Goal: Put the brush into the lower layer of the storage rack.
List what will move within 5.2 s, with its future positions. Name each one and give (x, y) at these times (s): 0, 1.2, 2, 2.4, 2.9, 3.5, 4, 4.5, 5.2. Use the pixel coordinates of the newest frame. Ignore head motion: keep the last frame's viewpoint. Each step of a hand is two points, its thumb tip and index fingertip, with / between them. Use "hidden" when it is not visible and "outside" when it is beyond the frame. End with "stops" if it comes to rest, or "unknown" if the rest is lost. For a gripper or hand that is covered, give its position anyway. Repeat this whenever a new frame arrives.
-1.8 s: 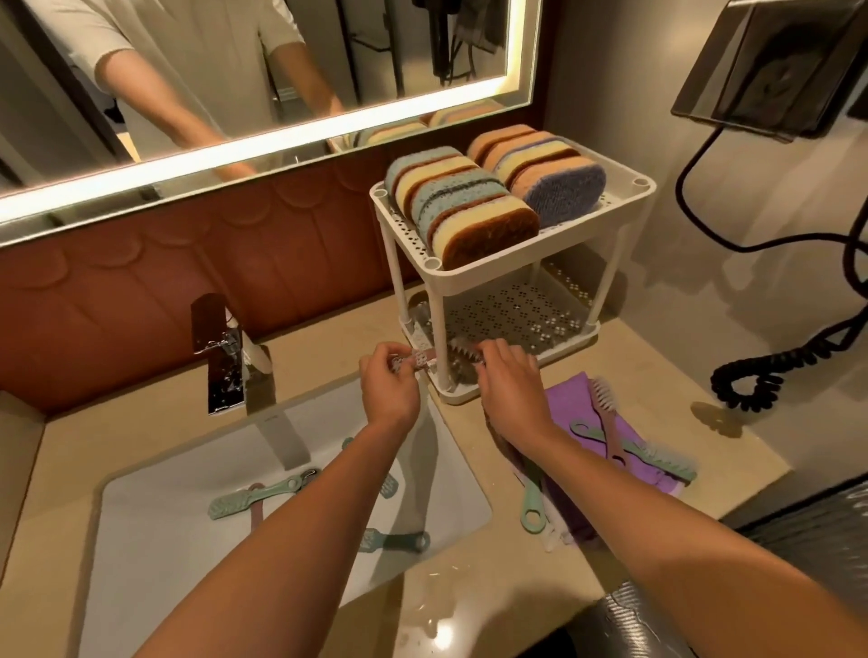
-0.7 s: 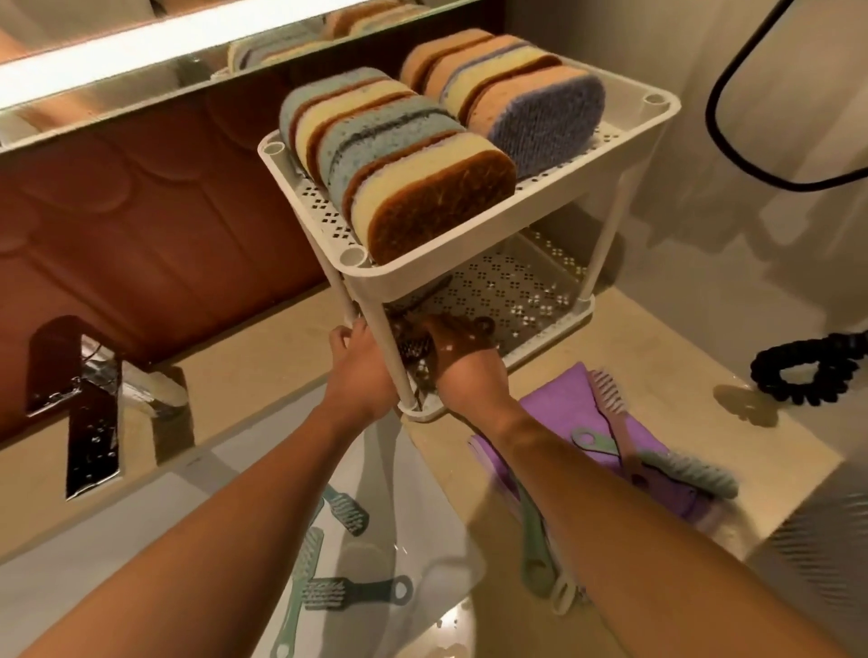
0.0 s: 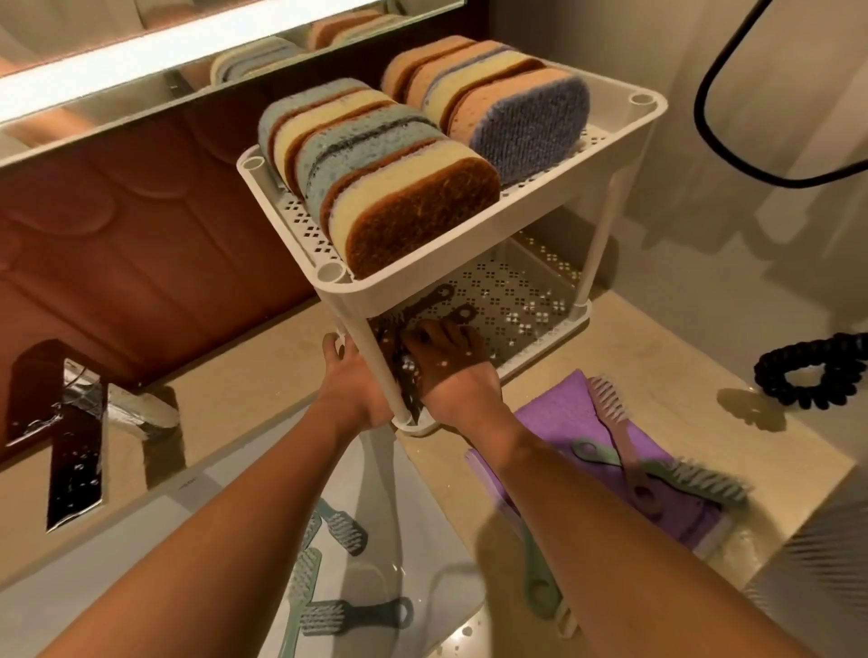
light green scrub brush: (537, 567) (537, 567) (537, 567) (538, 553) (530, 514) (342, 489) (281, 429) (361, 369) (417, 342)
light green scrub brush: hidden hidden (602, 517) (609, 519) (599, 509) (503, 456) (458, 403) (457, 366) (448, 352)
left hand: (421, 385)/(402, 332) (373, 379)/(382, 345) (549, 516)/(542, 468) (542, 536)/(550, 478) (534, 522)/(509, 473) (341, 476)/(330, 478) (251, 429)/(244, 443) (371, 372)/(355, 371) (419, 361)/(406, 354)
right hand: (417, 379)/(406, 330) (434, 376)/(425, 354) (583, 510)/(584, 488) (571, 507)/(581, 474) (579, 497)/(572, 466) (505, 449)/(493, 422) (444, 390)/(438, 369) (455, 371)/(453, 378) (433, 375)/(426, 337)

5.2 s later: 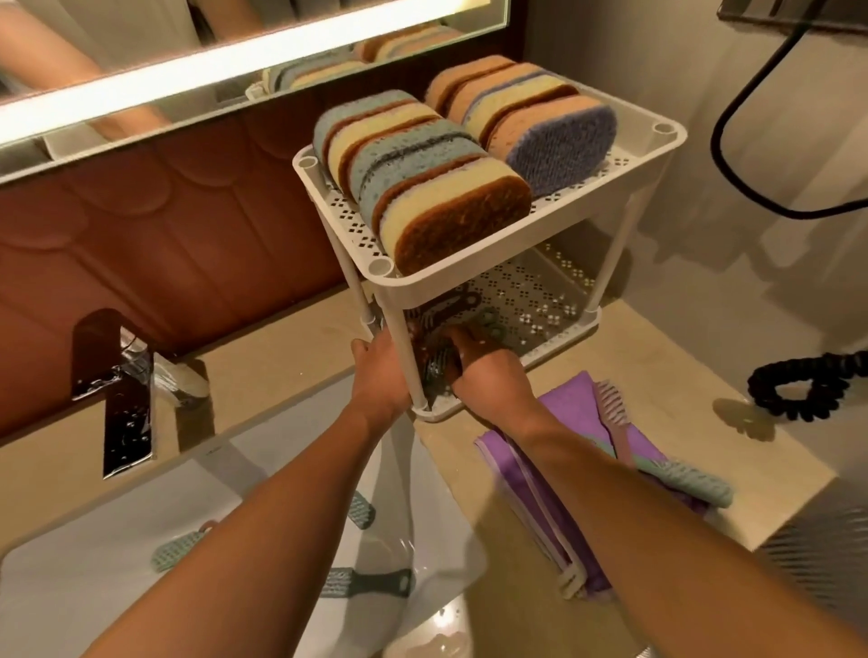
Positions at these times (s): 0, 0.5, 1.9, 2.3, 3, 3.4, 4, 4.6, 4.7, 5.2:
pink scrub brush: (617, 427) (617, 427) (627, 455) (671, 399) (675, 393) (669, 376) (545, 395) (508, 371) (507, 367) (472, 383)
light green scrub brush: (658, 471) (658, 471) hidden (637, 461) (656, 463) (547, 430) (361, 393) (366, 342) (365, 343) (392, 343)
left hand: (437, 353)/(426, 345) (439, 349)/(421, 327) (606, 452)/(600, 441) (620, 449)/(615, 441) (706, 483)/(699, 446) (593, 436)/(570, 405) (383, 400)/(365, 403) (350, 327)/(307, 302) (342, 326)/(305, 311) (370, 339)/(342, 335)
right hand: (449, 366)/(444, 331) (445, 365)/(435, 344) (604, 409)/(624, 402) (620, 362)/(633, 358) (638, 379)/(623, 361) (618, 353)/(599, 339) (508, 369)/(493, 355) (482, 358)/(465, 343) (483, 356)/(463, 345) (459, 382)/(438, 375)

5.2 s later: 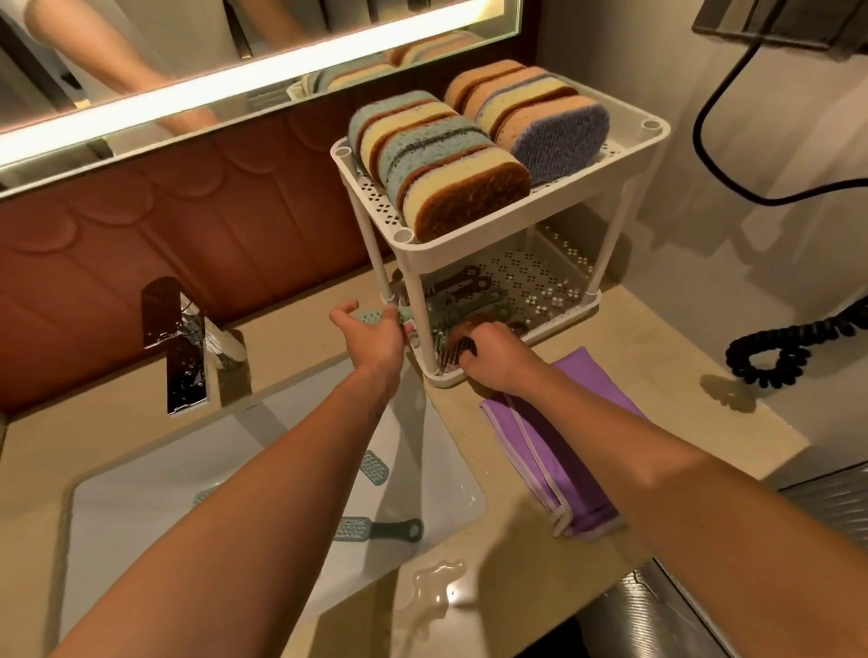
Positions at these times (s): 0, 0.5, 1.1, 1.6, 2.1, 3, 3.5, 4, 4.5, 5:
light green scrub brush: (408, 316) (452, 315) (465, 338) (483, 338) stops
light green scrub brush: (327, 526) (327, 526) (327, 526) (327, 526) (327, 526) (327, 526) (318, 516) (328, 505) (310, 532) (291, 502)
teal scrub brush: (376, 529) (376, 529) (376, 529) (376, 529) (376, 529) (376, 529) (355, 537) (365, 535) (383, 507) (375, 479)
left hand: (389, 310)/(365, 306) (441, 321)/(435, 317) (441, 320)/(452, 324) (419, 342)/(434, 336) (403, 441)/(390, 396) (299, 564)/(300, 543) (303, 525)/(318, 521) (328, 495)/(317, 490) (322, 521)/(325, 507) (309, 513)/(297, 500)
right hand: (467, 352)/(449, 346) (476, 325)/(479, 310) (472, 336)/(457, 328) (489, 348)/(480, 325) (454, 412)/(441, 392) (344, 548)/(349, 527) (326, 552)/(327, 534) (352, 528)/(349, 500) (352, 526)/(352, 512) (338, 501)/(340, 480)

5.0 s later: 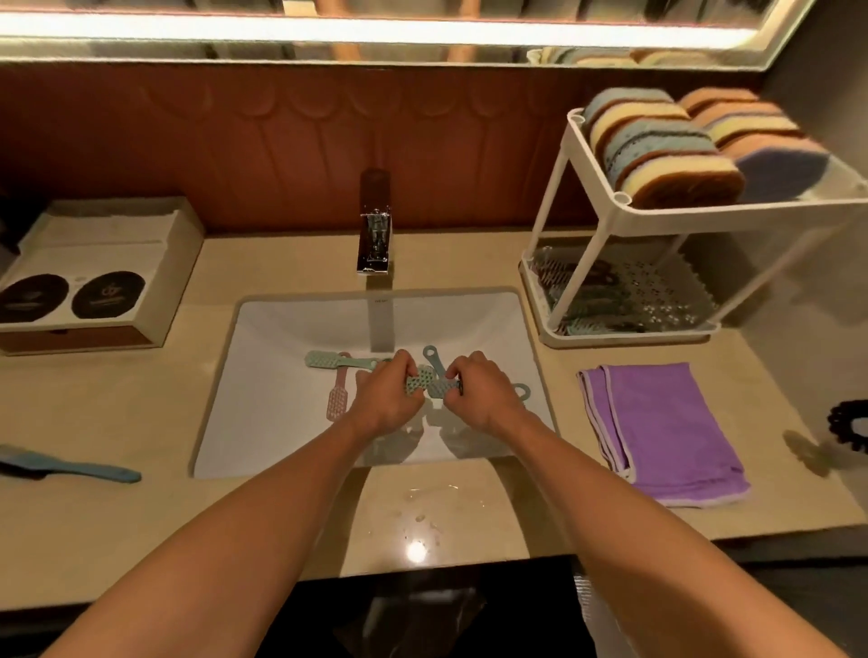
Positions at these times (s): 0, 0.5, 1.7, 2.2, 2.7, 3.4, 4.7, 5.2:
light green scrub brush: (399, 381) (485, 357) (618, 336) (625, 323) (611, 316) (607, 308) (609, 291) (609, 291)
teal scrub brush: (477, 389) (563, 357) (630, 271) (614, 270) (633, 259) (626, 275) stops
left hand: (420, 391)/(416, 378) (503, 350)/(503, 340) (631, 297)/(626, 328) (632, 293)/(617, 302) (614, 281)/(599, 295) (620, 311)/(608, 299) (559, 382)/(565, 338) (421, 395)/(411, 361)
right hand: (449, 391)/(451, 378) (533, 359)/(532, 345) (614, 267)/(606, 255) (614, 258)/(610, 242) (643, 267)/(634, 259) (606, 277)/(600, 261) (581, 355)/(569, 337) (462, 383)/(456, 370)

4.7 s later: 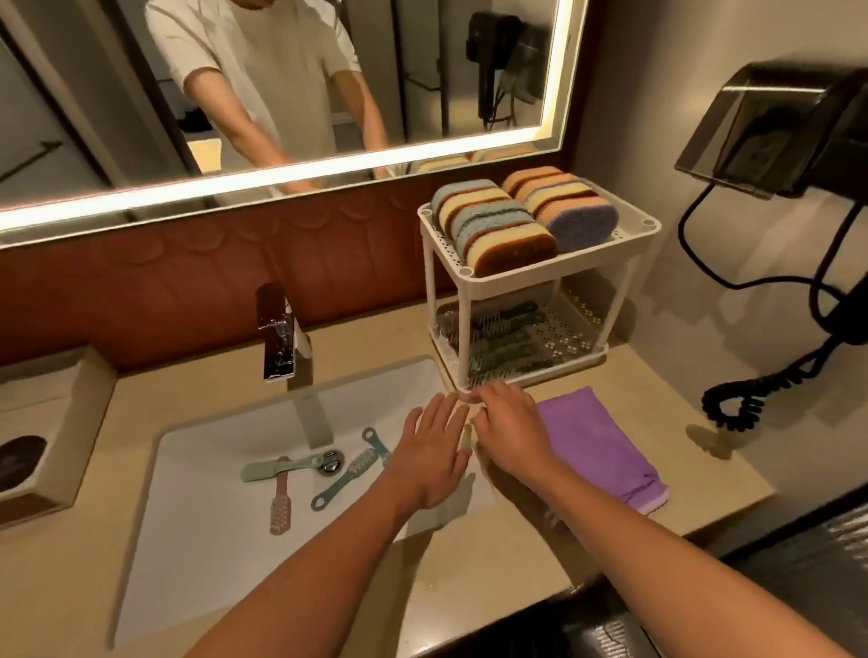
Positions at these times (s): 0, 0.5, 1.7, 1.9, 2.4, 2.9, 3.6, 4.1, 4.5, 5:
teal scrub brush: (345, 479) (345, 479) (348, 504) (334, 502) (348, 468) (452, 434) (494, 389) (497, 372) (533, 376) (513, 367)
teal scrub brush: (381, 449) (381, 449) (392, 478) (397, 483) (410, 444) (511, 395) (519, 334) stops
left hand: (467, 441)/(464, 398) (348, 489)/(334, 456) (352, 492)/(352, 469) (342, 495)/(347, 478) (374, 454)/(377, 448) (475, 422)/(476, 414) (518, 368)/(518, 364) (516, 355)/(515, 355) (520, 345)/(521, 344) (521, 386)/(513, 369)
right hand: (481, 410)/(469, 396) (384, 466)/(378, 454) (399, 496)/(388, 494) (398, 492)/(387, 494) (412, 453)/(387, 441) (508, 409)/(490, 385) (506, 338)/(503, 332) (528, 328)/(523, 323) (516, 329)/(513, 323) (513, 359)/(502, 346)

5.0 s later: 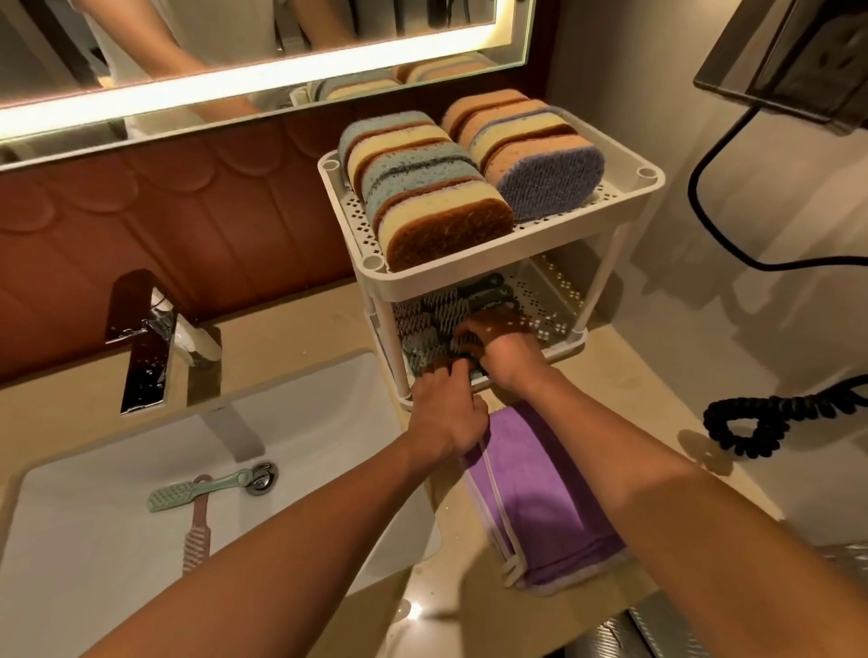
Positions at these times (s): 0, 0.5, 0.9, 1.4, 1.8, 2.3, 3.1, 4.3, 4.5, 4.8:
pink scrub brush: (199, 525) (199, 525) (199, 525) (199, 525) (199, 525) (199, 525) hidden (349, 462) (415, 457) (458, 416)
light green scrub brush: (201, 488) (201, 488) (201, 488) (201, 488) (201, 488) (201, 488) (213, 500) (431, 409) (479, 390) (513, 349)
left hand: (479, 393)/(470, 368) (473, 428)/(462, 376) (383, 488)/(380, 428) (261, 538)/(258, 486) (205, 556)/(201, 512) (180, 540)/(181, 514) (196, 546)/(188, 540) (375, 459)/(375, 449) (429, 449)/(431, 445) (467, 408)/(469, 402)
right hand: (473, 350)/(460, 334) (463, 369)/(455, 356) (406, 440)/(394, 425) (295, 513)/(286, 494) (237, 531)/(229, 517) (209, 529)/(202, 512) (193, 505)/(187, 489) (412, 431)/(384, 406) (467, 429)/(441, 388) (501, 377)/(480, 343)

